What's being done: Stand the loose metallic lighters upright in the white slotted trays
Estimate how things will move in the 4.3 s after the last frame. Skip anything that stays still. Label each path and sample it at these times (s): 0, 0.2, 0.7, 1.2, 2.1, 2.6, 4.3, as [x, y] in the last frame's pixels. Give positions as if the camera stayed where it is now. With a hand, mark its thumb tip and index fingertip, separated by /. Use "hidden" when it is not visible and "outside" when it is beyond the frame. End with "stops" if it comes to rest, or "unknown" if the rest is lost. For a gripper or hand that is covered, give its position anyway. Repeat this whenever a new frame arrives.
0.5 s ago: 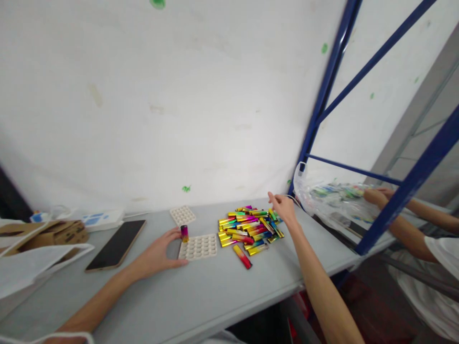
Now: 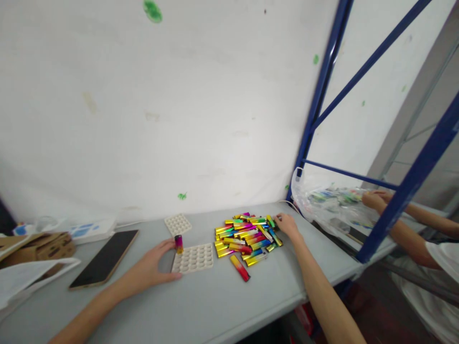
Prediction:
green and gold lighter: [272, 222] [271, 219] [273, 204] [253, 213] [206, 235] [202, 232] [183, 247]
left hand: [178, 272]/[180, 245] [178, 270]/[180, 245] [180, 272]/[180, 246] [185, 274]/[185, 246] [189, 274]/[187, 249] [190, 274]/[187, 249] [185, 270]/[183, 246]
right hand: [275, 215]/[276, 217] [272, 213]/[277, 215] [269, 199]/[272, 206] unknown

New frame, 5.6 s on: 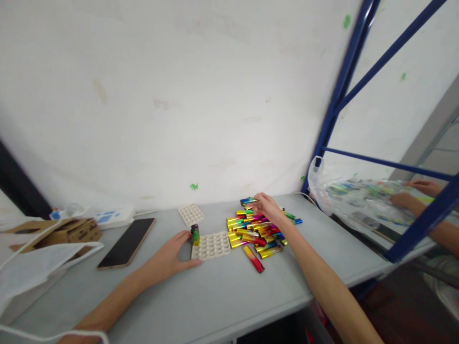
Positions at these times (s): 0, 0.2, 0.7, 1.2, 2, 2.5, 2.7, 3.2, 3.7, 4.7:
blue and gold lighter: [248, 201] [246, 197] [245, 204] [241, 205] [227, 220] [213, 231] [210, 234] [198, 238] stops
right hand: [253, 195]/[256, 198] [248, 199]/[253, 200] [239, 206]/[241, 207] [232, 199]/[238, 211] [219, 216]/[226, 228] [209, 226]/[214, 234] [205, 232]/[214, 239] [195, 243]/[200, 236] [210, 229]/[218, 234] [251, 199]/[250, 197]

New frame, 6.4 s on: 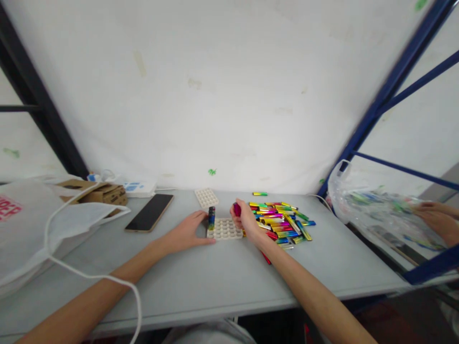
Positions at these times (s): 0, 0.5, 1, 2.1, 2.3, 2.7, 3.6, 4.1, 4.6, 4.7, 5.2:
purple and gold lighter: [237, 211] [225, 223] [215, 227] [211, 226] [211, 226] [211, 226] [211, 226] [211, 226] [211, 226] [211, 226] hidden
green and gold lighter: [260, 194] [260, 194] [260, 194] [258, 192] [255, 186] [247, 199] [239, 216] [235, 215] [215, 234] [211, 232] [211, 232]
right hand: [234, 198]/[232, 216] [219, 219]/[224, 223] [214, 227]/[216, 227] [262, 194]/[259, 193] [257, 187]/[254, 187] [243, 196]/[245, 207] [237, 203]/[240, 220] [233, 202]/[229, 216] [216, 227]/[219, 231] [215, 228]/[215, 231] [210, 229]/[218, 230]

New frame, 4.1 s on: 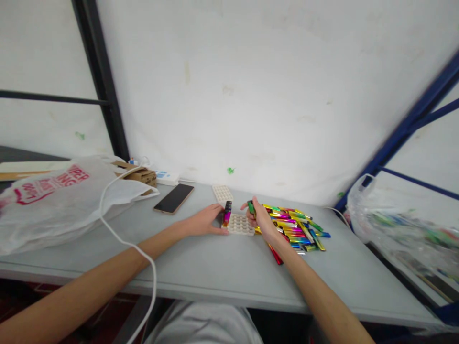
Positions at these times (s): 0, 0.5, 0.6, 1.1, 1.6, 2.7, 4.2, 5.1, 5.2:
green and gold lighter: [252, 209] [234, 219] [230, 217] [231, 219] [228, 226] stops
purple and gold lighter: hidden hidden hidden hidden hidden [272, 200] [254, 210] [238, 215] [236, 214]
right hand: [250, 198]/[245, 211] [233, 217]/[234, 223] [231, 219]/[230, 222] [226, 219]/[233, 223] [282, 196]/[284, 210] [263, 198]/[267, 207] [251, 201]/[246, 208] [235, 216]/[232, 211] [233, 219]/[230, 211]

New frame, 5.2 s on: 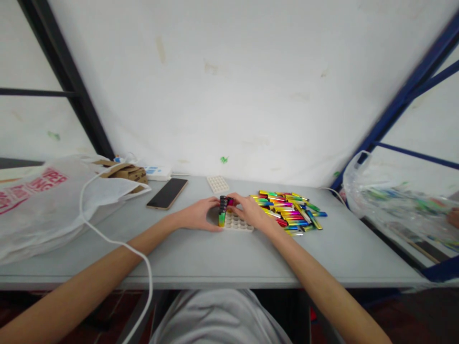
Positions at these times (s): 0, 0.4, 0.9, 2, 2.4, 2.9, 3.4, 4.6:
red and gold lighter: [273, 235] [273, 235] [271, 231] [255, 202] [255, 202] [247, 199] [232, 210] [230, 208]
right hand: [229, 209]/[225, 201] [262, 187]/[267, 195] [278, 241]/[278, 239] [248, 192]/[254, 205] [247, 194]/[253, 206] [242, 197]/[243, 203] [233, 206]/[235, 210] [274, 197]/[273, 196]

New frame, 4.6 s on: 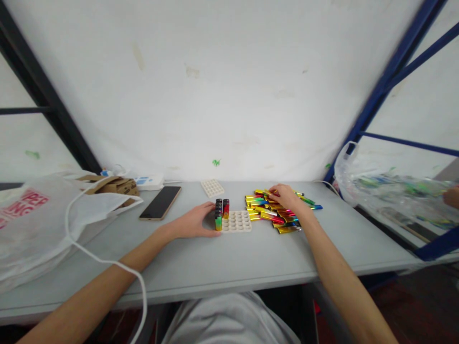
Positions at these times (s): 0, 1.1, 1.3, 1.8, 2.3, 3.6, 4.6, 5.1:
red and gold lighter: [273, 194] [250, 198] [250, 201] [248, 201] [237, 209] [226, 216] stops
green and gold lighter: hidden hidden hidden hidden hidden [261, 193] [249, 194] [254, 198]
right hand: [270, 195]/[268, 194] [247, 185]/[250, 203] [246, 191]/[251, 204] [245, 190]/[246, 205] [230, 206]/[231, 208] [265, 193]/[260, 191] [244, 190]/[242, 194] [250, 189]/[254, 203]

